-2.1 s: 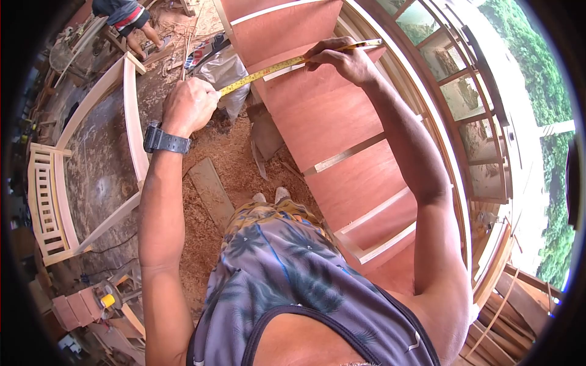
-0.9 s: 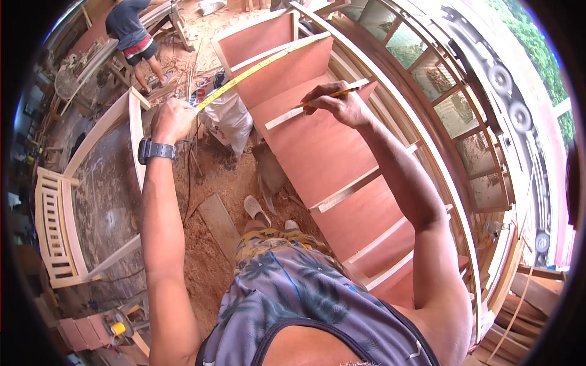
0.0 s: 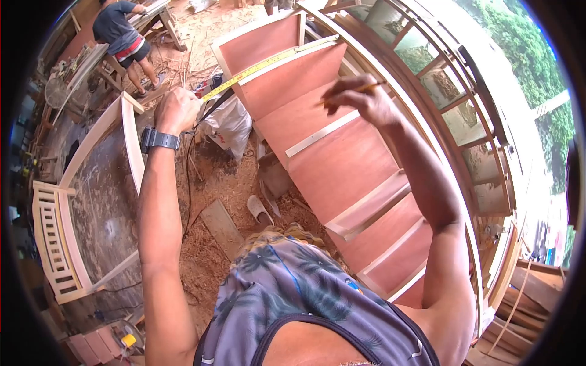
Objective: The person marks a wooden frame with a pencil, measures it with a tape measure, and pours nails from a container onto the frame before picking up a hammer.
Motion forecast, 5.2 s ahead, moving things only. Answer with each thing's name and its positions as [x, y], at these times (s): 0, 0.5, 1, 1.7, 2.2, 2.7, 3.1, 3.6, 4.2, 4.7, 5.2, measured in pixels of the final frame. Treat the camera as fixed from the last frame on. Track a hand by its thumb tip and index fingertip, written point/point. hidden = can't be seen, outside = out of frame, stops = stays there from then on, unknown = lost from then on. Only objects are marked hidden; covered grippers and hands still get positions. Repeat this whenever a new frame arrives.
yellow tape measure: [203, 99] [204, 100] [205, 100] [205, 100] [205, 100] [182, 76] [184, 62] stops
yellow pencil: [353, 93] [303, 39] [296, 45] [294, 47] [293, 46] [295, 48] [291, 49] [277, 17] [254, 13] stops
left hand: [199, 99]/[194, 103] [199, 100]/[197, 105] [199, 100]/[197, 106] [199, 100]/[195, 104] [199, 100]/[196, 105] [179, 77]/[175, 81] [179, 62]/[175, 68] [178, 55]/[175, 60] [179, 57]/[175, 63] stops
right hand: [335, 96]/[325, 100] [285, 47]/[276, 52] [281, 54]/[271, 59] [279, 56]/[270, 61] [278, 58]/[272, 62] [280, 55]/[274, 60] [279, 54]/[273, 60] [265, 24]/[258, 28] [239, 20]/[234, 26] stops

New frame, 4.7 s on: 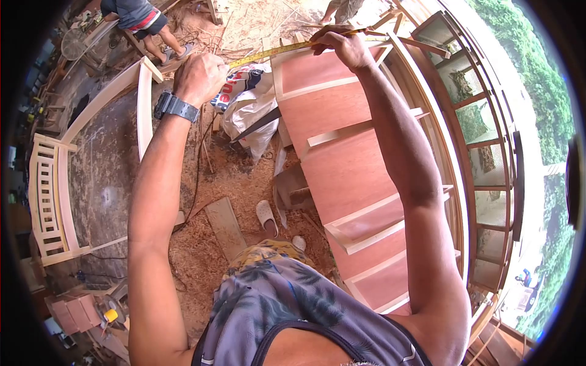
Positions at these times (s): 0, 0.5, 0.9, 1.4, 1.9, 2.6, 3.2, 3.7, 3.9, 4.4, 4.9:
yellow tape measure: [232, 66] [232, 67] [232, 67] [232, 66] [242, 121] [262, 156] [265, 159] [264, 155] stops
yellow pencil: [344, 34] [342, 34] [343, 35] [346, 36] [453, 50] [475, 107] [472, 112] [406, 129] [395, 122] [391, 123] [389, 124]
left hand: [225, 65]/[218, 72] [225, 65]/[218, 74] [226, 66]/[220, 73] [226, 66]/[219, 72] [236, 123]/[230, 119] [253, 158]/[246, 159] [258, 159]/[250, 163] [254, 156]/[246, 158] stops
right hand: [322, 38]/[311, 41] [322, 38]/[311, 41] [323, 39]/[311, 43] [324, 38]/[314, 42] [464, 47]/[447, 37] [473, 98]/[463, 96] [474, 107]/[459, 99] [382, 137]/[371, 131] [374, 129]/[361, 127] stops

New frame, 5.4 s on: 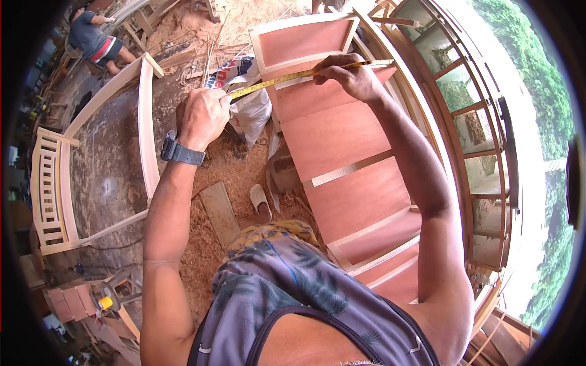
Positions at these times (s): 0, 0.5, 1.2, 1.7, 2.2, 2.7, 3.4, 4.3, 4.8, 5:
yellow tape measure: [233, 96] [205, 123] [374, 359] outside outside outside hidden outside stops
yellow pencil: [346, 66] [445, 95] [383, 363] outside outside outside hidden outside stops
left hand: [225, 95]/[221, 102] [218, 121]/[205, 108] [369, 359]/[385, 341] unknown
right hand: [329, 72]/[319, 74] [428, 78]/[407, 74] [385, 365]/[398, 337] outside outside outside outside/[399, 362] [417, 353]/[420, 349] [416, 358]/outside [418, 350]/[419, 362]

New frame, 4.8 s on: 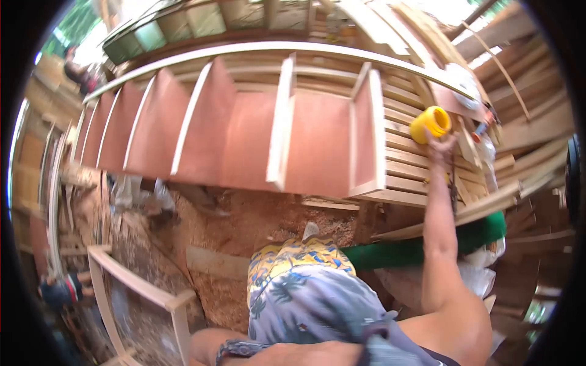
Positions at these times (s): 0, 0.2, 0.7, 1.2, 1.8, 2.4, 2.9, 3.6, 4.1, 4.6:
yellow plastic jar: [429, 125] [430, 123] [423, 167] [376, 255] [380, 276] [375, 275] [371, 265] [388, 254] [422, 230] [427, 124]
handful of nails: hidden hidden hidden hidden hidden hidden [378, 238] [397, 222] hidden hidden
left hand: outside [337, 362]/[349, 359] [424, 213]/[425, 186] [402, 214]/[405, 228] [406, 235]/[401, 248] [403, 238]/[398, 253] [386, 218]/[386, 234] [406, 200]/[407, 214] [379, 210]/[375, 221] [256, 203]/[258, 215]
right hand: [429, 126]/[454, 129] [415, 120]/[442, 125] [415, 173]/[428, 161] [375, 257]/[399, 244] [382, 279]/[402, 275] [379, 270]/[396, 265] [371, 261]/[392, 246] [379, 263]/[413, 240] [417, 236]/[447, 219] [420, 123]/[447, 116]

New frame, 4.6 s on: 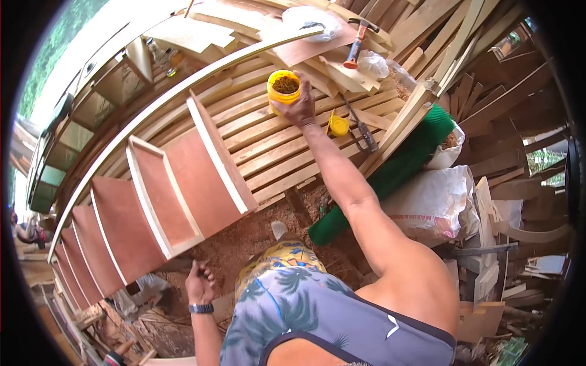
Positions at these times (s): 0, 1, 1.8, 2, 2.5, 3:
orange-handled claw hammer: [357, 41] [379, 25] [289, 256] [280, 256] [294, 178] [286, 167]
left hand: [193, 261]/[201, 268] [160, 220]/[160, 216] [90, 313]/[83, 293] [99, 313]/[95, 295] [63, 232]/[57, 220] [86, 163]/[88, 161]
right hand: [273, 99]/[296, 72] [362, 29]/[367, 34] [259, 261]/[264, 267] [258, 259]/[267, 260] [287, 188]/[291, 174] [286, 182]/[290, 170]

